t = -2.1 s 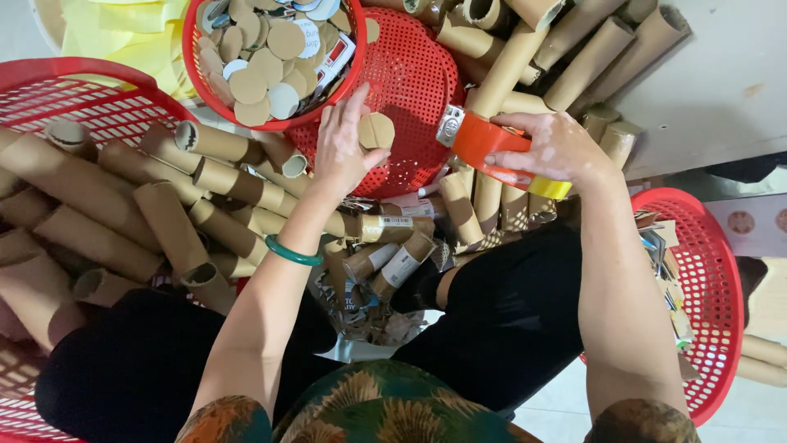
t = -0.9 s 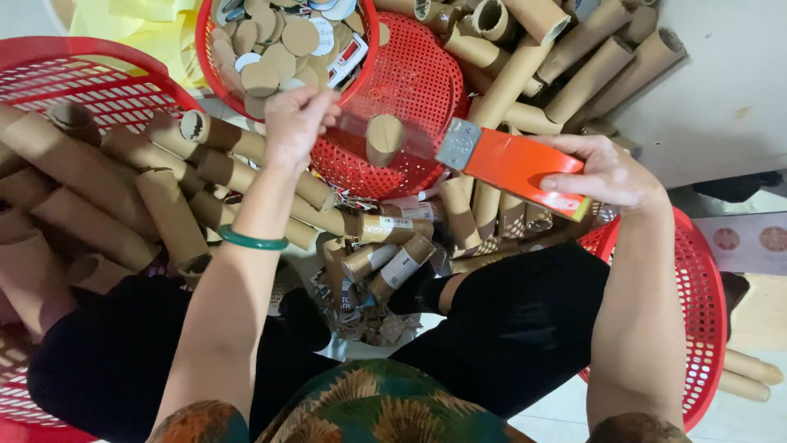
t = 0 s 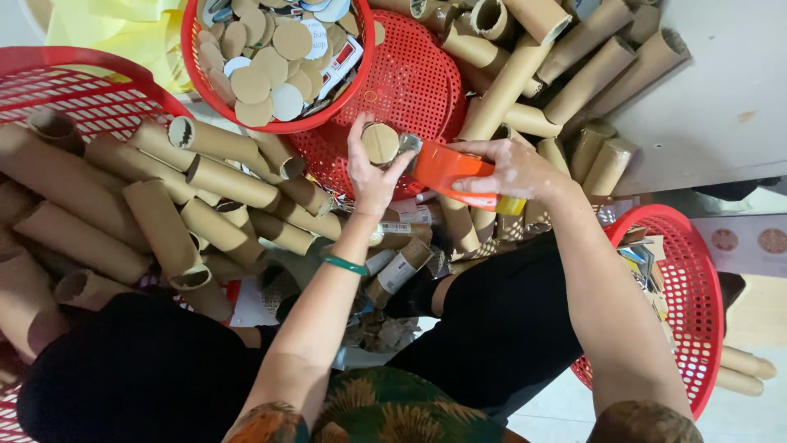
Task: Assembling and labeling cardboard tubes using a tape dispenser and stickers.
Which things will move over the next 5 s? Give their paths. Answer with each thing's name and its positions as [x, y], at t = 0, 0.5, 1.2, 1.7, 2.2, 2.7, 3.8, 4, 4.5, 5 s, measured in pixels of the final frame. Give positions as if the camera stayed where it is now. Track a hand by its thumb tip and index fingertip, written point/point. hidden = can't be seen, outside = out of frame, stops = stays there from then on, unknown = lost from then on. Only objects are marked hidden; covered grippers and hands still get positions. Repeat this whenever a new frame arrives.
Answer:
orange tape dispenser: [455, 172] [465, 154] [481, 153] [487, 154] [490, 157] [485, 156] [459, 165] [461, 163] [463, 154] [494, 144]
capped cardboard tube: [380, 145] [370, 139] [389, 144] [381, 140] [377, 144] [381, 143] [381, 143] [389, 138] [393, 135] [378, 143]
left hand: [413, 154]/[368, 115] [384, 150]/[363, 108] [390, 162]/[386, 108] [383, 162]/[376, 102] [382, 167]/[366, 105] [364, 122]/[346, 90] [359, 132]/[345, 122] [396, 131]/[384, 111] [399, 120]/[395, 119] [406, 150]/[365, 125]
right hand: [459, 187]/[452, 149] [459, 184]/[465, 132] [486, 173]/[484, 131] [498, 175]/[498, 127] [507, 180]/[500, 131] [517, 181]/[497, 132] [466, 182]/[463, 141] [465, 182]/[462, 141] [445, 193]/[448, 136] [496, 167]/[499, 121]

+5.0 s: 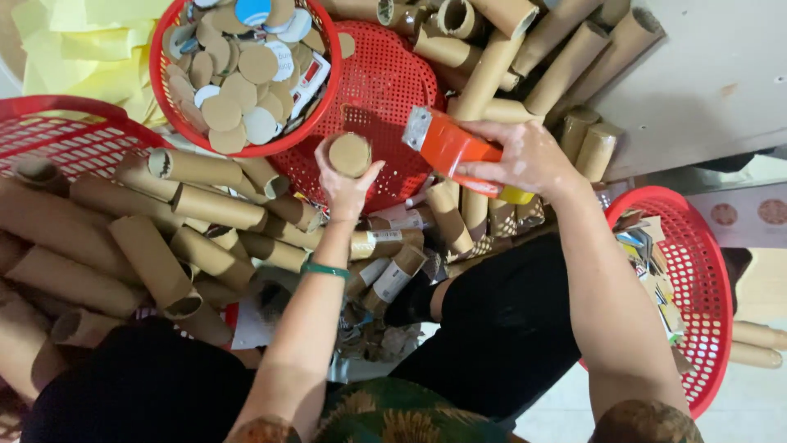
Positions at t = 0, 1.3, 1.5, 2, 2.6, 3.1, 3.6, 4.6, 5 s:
orange tape dispenser: [457, 150] [419, 160] [413, 162] [408, 160] [409, 160] [417, 160] [408, 164] [493, 182] [484, 170]
capped cardboard tube: [349, 158] [353, 164] [354, 170] [354, 154] [356, 165] [355, 161] [355, 150] [406, 169] [396, 185]
left hand: [378, 162]/[334, 142] [352, 134]/[355, 133] [348, 128]/[348, 132] [343, 136]/[344, 132] [346, 129]/[343, 136] [329, 135]/[328, 133] [362, 174]/[337, 129] [406, 157]/[409, 150] [375, 182]/[407, 169]
right hand: [460, 174]/[461, 127] [432, 176]/[418, 146] [426, 172]/[421, 144] [410, 166]/[418, 138] [409, 168]/[418, 140] [417, 167]/[425, 141] [411, 170]/[418, 140] [490, 208]/[489, 157] [474, 216]/[471, 156]

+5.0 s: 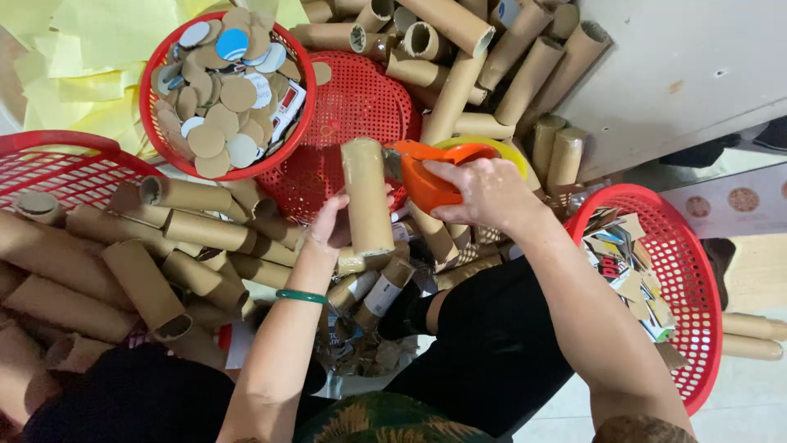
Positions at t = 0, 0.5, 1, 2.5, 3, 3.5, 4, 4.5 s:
orange tape dispenser: [443, 175] [432, 202] [464, 185] [469, 192] [473, 150] [459, 167] [445, 171] [434, 164]
capped cardboard tube: [368, 197] [319, 248] [352, 266] [360, 224] [364, 180] [345, 81] hidden hidden
open cardboard tube: [187, 194] [187, 194] [187, 194] [187, 194] [187, 194] [187, 194] [187, 194] [203, 200]
left hand: [347, 195]/[378, 182] [303, 241]/[337, 219] [308, 240]/[361, 192] [339, 192]/[332, 179] [319, 183]/[327, 188] [331, 134]/[331, 129] [196, 160]/[207, 166] [218, 194]/[195, 191]
right hand: [438, 218]/[429, 163] [446, 231]/[425, 178] [466, 205]/[466, 159] [473, 206]/[471, 159] [471, 165]/[483, 126] [454, 169]/[466, 133] [444, 179]/[451, 141] [433, 172]/[438, 134]

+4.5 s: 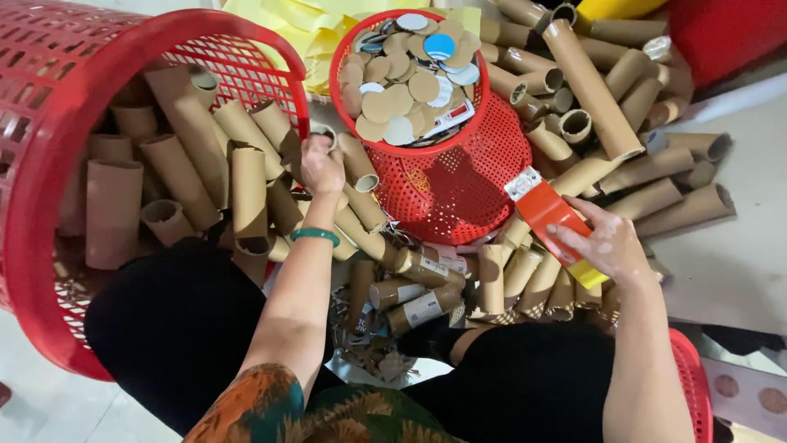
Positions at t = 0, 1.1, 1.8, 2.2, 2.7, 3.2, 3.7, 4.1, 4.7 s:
orange tape dispenser: [553, 224] [572, 233] [574, 239] [575, 238] [572, 241] [573, 242] [570, 244] [576, 245] [578, 253]
open cardboard tube: [321, 145] [442, 162] [468, 182] [469, 188] [466, 192] stops
round cardboard disc: [423, 86] [423, 86] [423, 86] [423, 86] [423, 86] [423, 86] [423, 86] [421, 83] [486, 189]
left hand: [335, 147]/[319, 133] [448, 179]/[447, 166] [471, 197]/[470, 188] [470, 206]/[471, 197] [463, 209]/[464, 201] [460, 214]/[472, 195] [409, 138]/[405, 116] [414, 105]/[421, 77] [462, 209]/[478, 144]
right hand: [553, 231]/[569, 202] [569, 245]/[587, 213] [570, 250]/[588, 221] [572, 249]/[590, 221] [568, 252]/[587, 222] [569, 251]/[586, 222] [568, 252]/[584, 223] [573, 255]/[588, 224] [574, 264]/[588, 230]

